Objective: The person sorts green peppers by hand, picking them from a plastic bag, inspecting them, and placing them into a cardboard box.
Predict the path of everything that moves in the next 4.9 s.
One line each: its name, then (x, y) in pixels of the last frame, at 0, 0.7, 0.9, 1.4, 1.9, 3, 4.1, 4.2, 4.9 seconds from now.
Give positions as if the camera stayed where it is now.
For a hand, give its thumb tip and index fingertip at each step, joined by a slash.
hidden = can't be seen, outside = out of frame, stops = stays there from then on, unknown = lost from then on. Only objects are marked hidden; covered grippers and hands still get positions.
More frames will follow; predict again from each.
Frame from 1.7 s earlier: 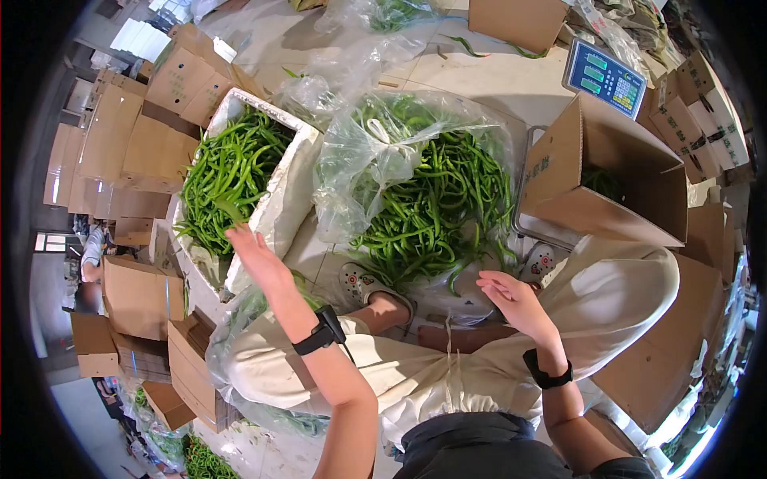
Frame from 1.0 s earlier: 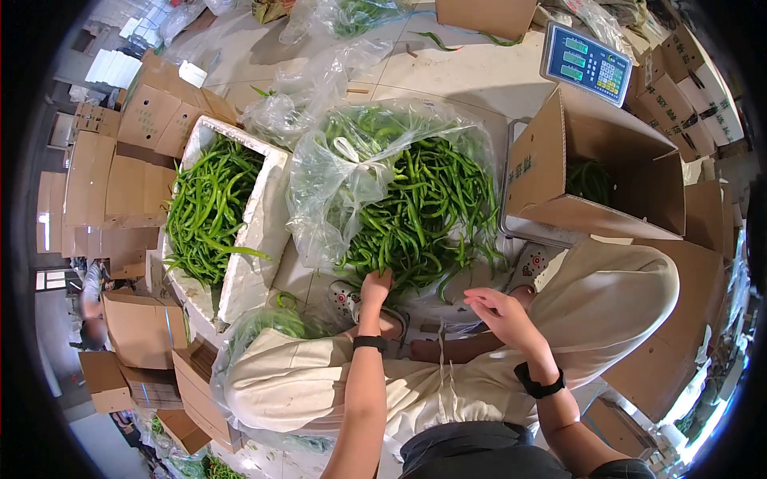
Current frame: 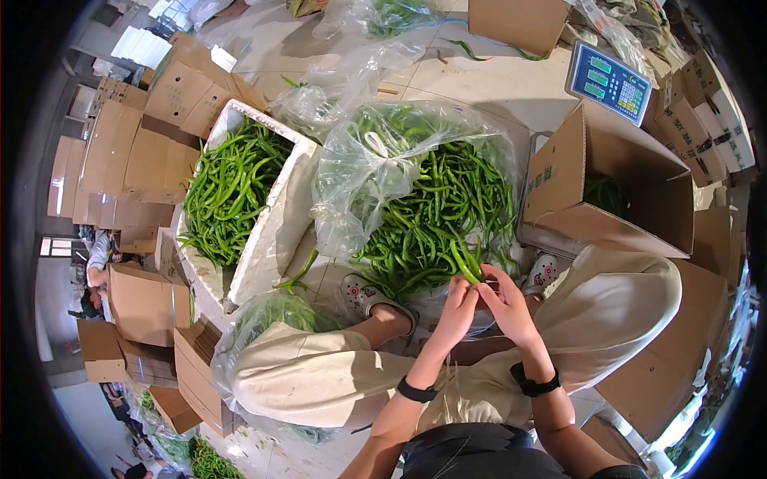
light green pepper: (301, 271) (301, 271) (291, 268) (246, 209) hidden hidden hidden hidden hidden
tapered green pepper: (461, 265) (476, 276) (477, 288) (440, 293) (464, 283) (469, 300) hidden hidden hidden
slim straight green pepper: (473, 263) (493, 274) (491, 286) (459, 296) (486, 292) (502, 307) (495, 303) (494, 305) hidden
left hand: (478, 290)/(481, 279) (318, 256)/(308, 251) (320, 259)/(311, 253) (289, 218)/(281, 216) (323, 223)/(311, 213) (460, 303)/(478, 285) (397, 282)/(411, 262) (439, 294)/(452, 280) (263, 272)/(248, 270)
right hand: (483, 286)/(483, 268) (486, 301)/(483, 292) (483, 310)/(481, 300) (455, 315)/(454, 312) (481, 314)/(470, 298) (497, 325)/(480, 306) (496, 311)/(473, 291) (493, 311)/(472, 290) (475, 272)/(473, 261)

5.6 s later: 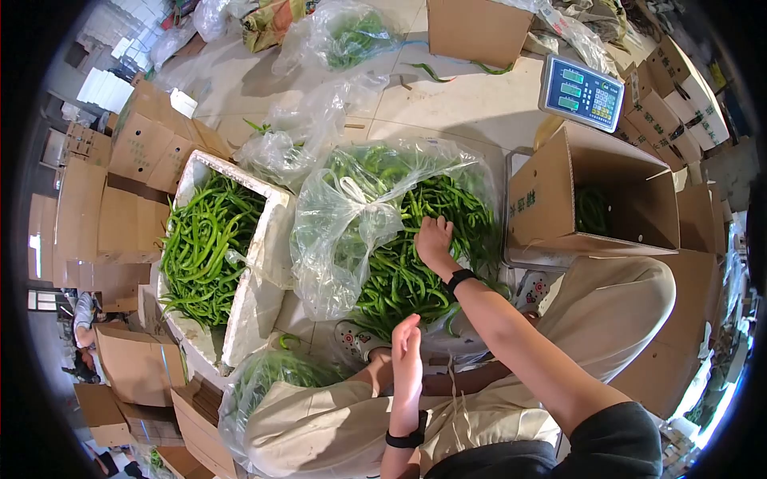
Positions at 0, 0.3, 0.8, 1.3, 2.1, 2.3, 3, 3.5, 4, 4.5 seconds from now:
hooked green pepper: hidden hidden (466, 315) (468, 326) (528, 286) (542, 282) (404, 324) (410, 320) (421, 332) (431, 336)
long straight green pepper: hidden hidden (486, 365) (469, 374) (398, 354) hidden hidden hidden hidden hidden
long pointed green pepper: hidden hidden hidden hidden hidden hidden hidden hidden (461, 235) (487, 259)
left hand: (417, 331)/(416, 319) (411, 326)/(415, 317) (460, 331)/(473, 311) (466, 341)/(472, 327) (352, 337)/(357, 324) (242, 353)/(247, 324) (406, 313)/(411, 309) (415, 315)/(421, 311) (419, 321)/(425, 316) (433, 327)/(440, 322)
right hand: (420, 234)/(427, 228) (440, 264)/(446, 263) (484, 348)/(472, 361) (497, 351)/(472, 354) (527, 329)/(516, 322) (534, 323)/(523, 315) (453, 282)/(454, 281) (444, 241)/(461, 227) (464, 243)/(476, 231) (502, 282)/(495, 275)

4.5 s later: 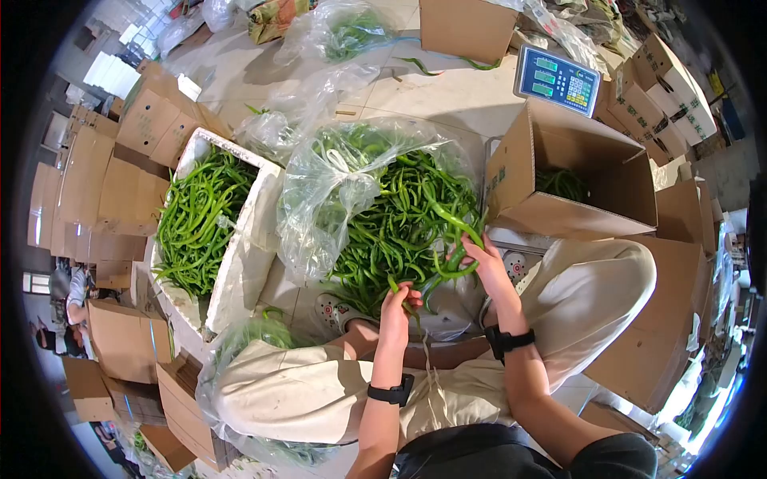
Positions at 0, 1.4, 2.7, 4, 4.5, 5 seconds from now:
hooked green pepper: (401, 297) (407, 323) (423, 354) (397, 324) hidden hidden
long pointed green pepper: (453, 220) (462, 346) (457, 252) (472, 290) (478, 283) (492, 227)
J-shaped green pepper: (455, 269) (482, 370) (475, 322) (502, 343) (500, 330) (509, 305)
short green pepper: hidden (491, 337) (491, 266) (541, 280) (536, 273) (552, 245)
left hand: (403, 287)/(410, 284) (395, 284)/(412, 279) (447, 320)/(447, 321) (364, 298)/(396, 273) (392, 300)/(429, 280) (421, 305)/(443, 288)
right hand: (468, 241)/(462, 237) (494, 341)/(478, 335) (476, 282)/(477, 263) (514, 302)/(529, 282) (506, 290)/(528, 276) (529, 253)/(535, 237)

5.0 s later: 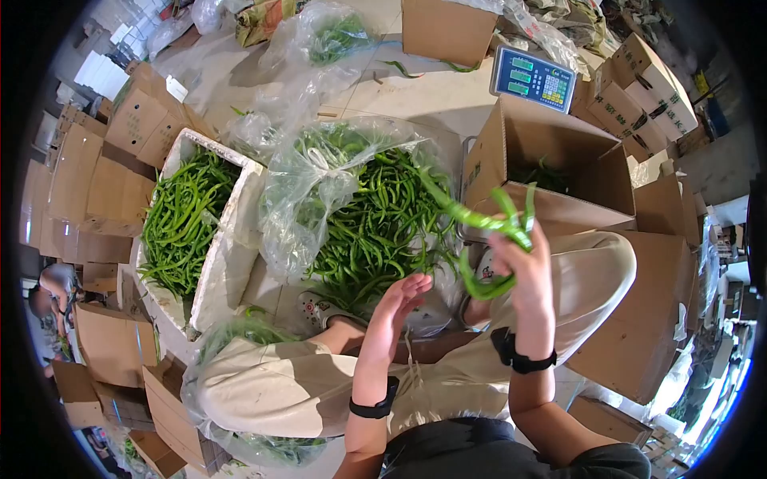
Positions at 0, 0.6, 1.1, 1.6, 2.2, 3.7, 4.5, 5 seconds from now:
long pointed green pepper: (461, 212) (397, 280) (383, 264) (335, 256) hidden hidden hidden hidden
J-shaped green pepper: (482, 287) (412, 268) (425, 270) (439, 266) (410, 268) (336, 339) hidden hidden
short green pepper: (521, 228) (440, 277) (451, 282) (462, 278) (434, 278) hidden hidden hidden
left hand: (396, 291)/(418, 276) (410, 306)/(412, 286) (405, 309)/(396, 280) (336, 288)/(334, 276) (403, 295)/(412, 276) (299, 314)/(306, 326) (429, 303)/(431, 301) (377, 289)/(374, 288)
right hand: (499, 236)/(504, 221) (415, 307)/(428, 280) (436, 301)/(436, 276) (450, 293)/(452, 274) (422, 296)/(414, 258) (407, 303)/(394, 298) (546, 165)/(558, 150) (403, 267)/(407, 259)

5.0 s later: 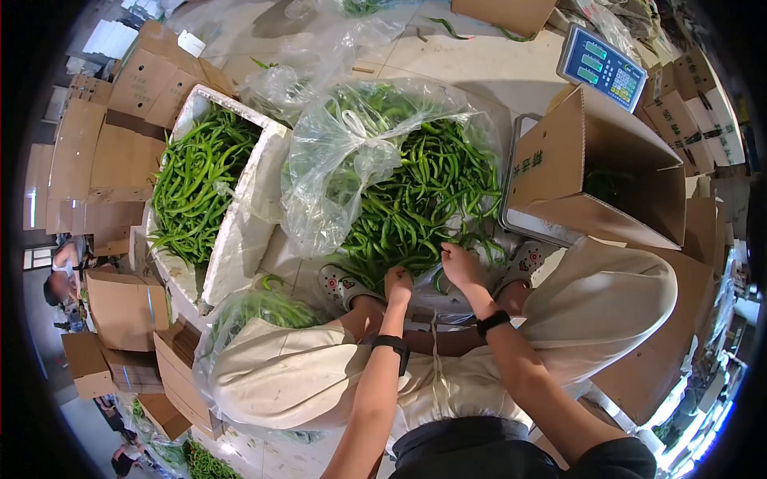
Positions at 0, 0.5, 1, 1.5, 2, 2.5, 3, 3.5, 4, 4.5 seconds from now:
thick tapered green pepper: hidden hidden (405, 268) (430, 259) (454, 283) (460, 281) (370, 277) (375, 282) (353, 290) (358, 289)
slender curved green pepper: hidden (425, 260) (442, 257) (457, 252) (483, 264) (473, 312) (363, 291) (369, 297) (345, 301) (353, 298)
wavy green pepper: hidden hidden hidden (476, 223) (509, 225) (476, 264) hidden hidden hidden hidden
long curved green pepper: hidden hidden hidden hidden hidden hidden (450, 269) (445, 266) (460, 286) (349, 238)
left hand: (407, 270)/(404, 268) (397, 267)/(410, 270) (392, 264)/(401, 266) (429, 266)/(437, 251) (441, 284)/(456, 256) (462, 291)/(470, 266) (373, 268)/(376, 273) (381, 275)/(383, 282) (359, 280)/(360, 286) (364, 280)/(367, 284)
right hand: (440, 252)/(444, 243) (421, 265)/(429, 261) (446, 273)/(457, 269) (482, 253)/(482, 235) (516, 265)/(510, 246) (503, 291)/(488, 271) (475, 248)/(469, 248) (436, 268)/(438, 274) (467, 282)/(456, 270) (373, 250)/(365, 237)

